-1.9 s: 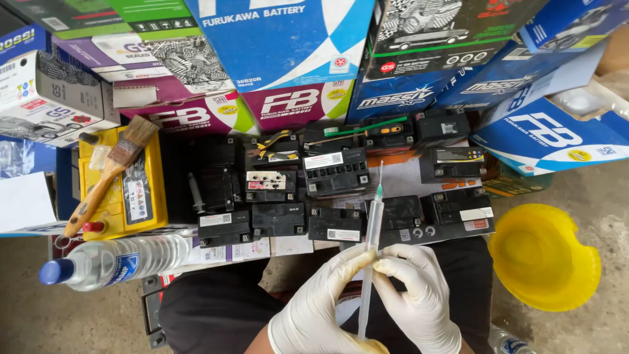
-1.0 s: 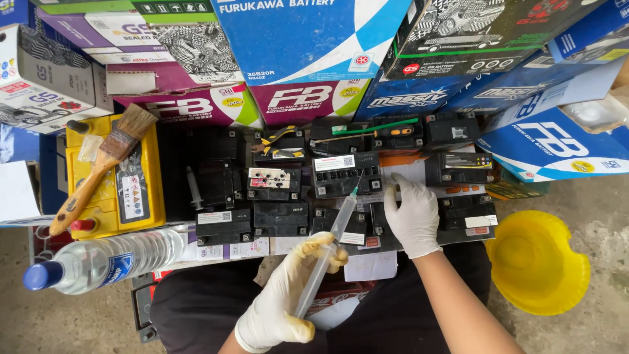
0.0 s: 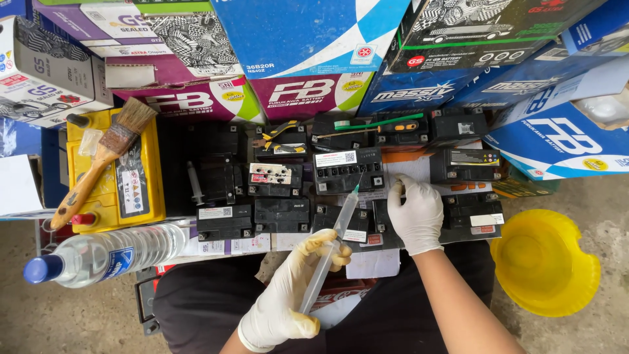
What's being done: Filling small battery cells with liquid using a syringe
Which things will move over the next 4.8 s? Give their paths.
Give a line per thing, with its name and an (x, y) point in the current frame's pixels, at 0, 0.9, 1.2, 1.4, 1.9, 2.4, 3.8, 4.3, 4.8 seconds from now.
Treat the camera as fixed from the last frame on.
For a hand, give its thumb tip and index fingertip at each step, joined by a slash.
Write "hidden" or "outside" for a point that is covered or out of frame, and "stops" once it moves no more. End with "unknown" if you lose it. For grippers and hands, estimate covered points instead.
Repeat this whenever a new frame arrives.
large clear syringe with green needle hub: (330, 246) (325, 240) (321, 237) (322, 236) (323, 236) (325, 232) (322, 227) (324, 223) (326, 220)
left hand: (319, 328)/(337, 234) (294, 300)/(328, 224) (287, 291)/(326, 214) (285, 286)/(326, 215) (285, 287)/(326, 218) (288, 283)/(324, 214) (289, 270)/(323, 211) (293, 265)/(323, 207) (295, 256)/(326, 202)

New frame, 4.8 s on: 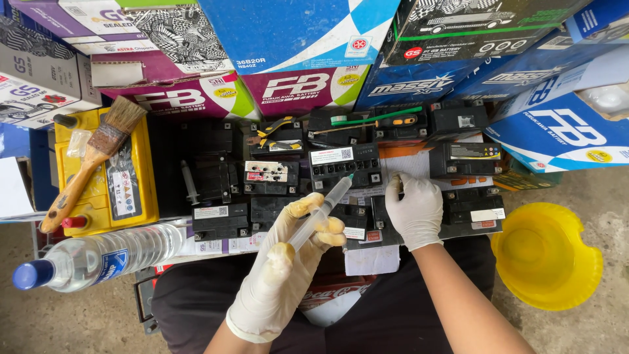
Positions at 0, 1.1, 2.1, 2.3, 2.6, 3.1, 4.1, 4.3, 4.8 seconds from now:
large clear syringe with green needle hub: (319, 214) (324, 206) (326, 204) (327, 206) (338, 222) (328, 234) (327, 227) (327, 225) (324, 203)
left hand: (285, 251)/(321, 196) (293, 241)/(324, 191) (298, 238)/(326, 190) (304, 241)/(330, 193) (333, 277)/(349, 208) (335, 297)/(338, 217) (327, 278)/(336, 212) (329, 276)/(334, 209) (310, 237)/(330, 189)

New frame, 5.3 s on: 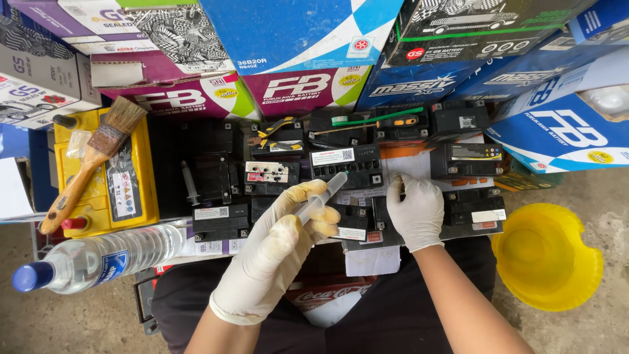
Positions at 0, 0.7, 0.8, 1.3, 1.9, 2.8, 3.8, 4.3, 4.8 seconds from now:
large clear syringe with green needle hub: (319, 200) (323, 193) (324, 192) (327, 192) stops
left hand: (294, 222)/(325, 186) (297, 208)/(326, 180) (299, 207)/(327, 182) (303, 210)/(328, 183) (313, 212)/(332, 186) (318, 210)/(331, 188) (311, 213)/(331, 187) (315, 211)/(333, 186) (318, 210)/(332, 187)

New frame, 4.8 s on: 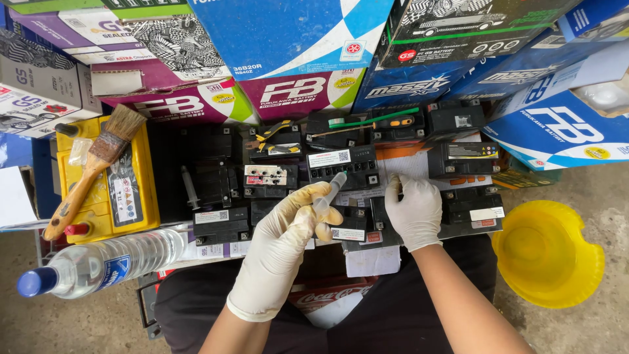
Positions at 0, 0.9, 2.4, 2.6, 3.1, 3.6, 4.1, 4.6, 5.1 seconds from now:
left hand: (314, 212)/(328, 188) (311, 206)/(326, 187) (311, 203)/(324, 191) (311, 203)/(325, 192) (313, 204)/(324, 193) (313, 203)/(324, 191) (315, 203)/(325, 193) (316, 202)/(325, 193) (307, 193)/(315, 186)

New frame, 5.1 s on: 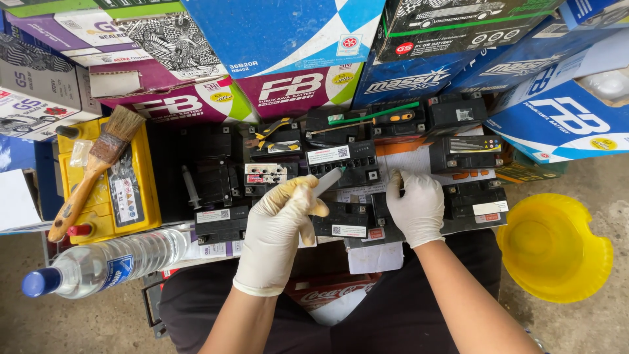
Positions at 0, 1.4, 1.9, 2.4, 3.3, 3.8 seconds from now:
large clear syringe with green needle hub: (320, 187) (392, 270) (450, 198) (412, 132) (378, 127) (375, 129)
left hand: (306, 188)/(314, 181) (384, 306)/(394, 254) (297, 217)/(283, 196) (251, 192)/(235, 174) (256, 177)/(243, 155) (262, 178)/(244, 154)
right hand: (395, 176)/(398, 182) (375, 282)/(380, 248) (483, 194)/(487, 147) (445, 99)/(433, 75) (404, 84)/(385, 76) (391, 83)/(372, 86)

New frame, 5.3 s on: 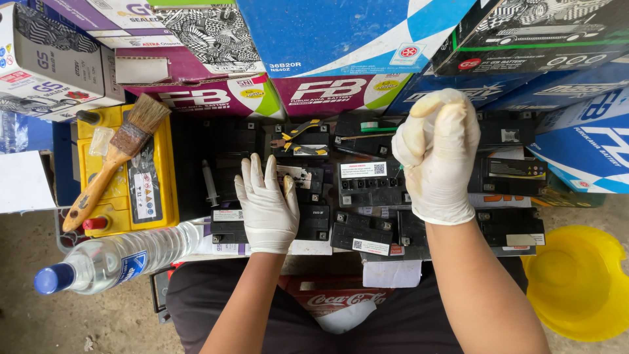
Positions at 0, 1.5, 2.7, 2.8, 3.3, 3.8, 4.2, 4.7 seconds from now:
large clear syringe with green needle hub: (421, 144) (423, 148) (394, 150) (395, 148) (414, 145) (513, 204) (456, 222) (443, 218)
right hand: (463, 109)/(422, 113) (464, 126)/(415, 138) (404, 131)/(369, 149) (405, 127)/(369, 146) (466, 112)/(416, 126) (547, 214)/(556, 188) (470, 236)/(483, 216) (440, 235)/(454, 214)

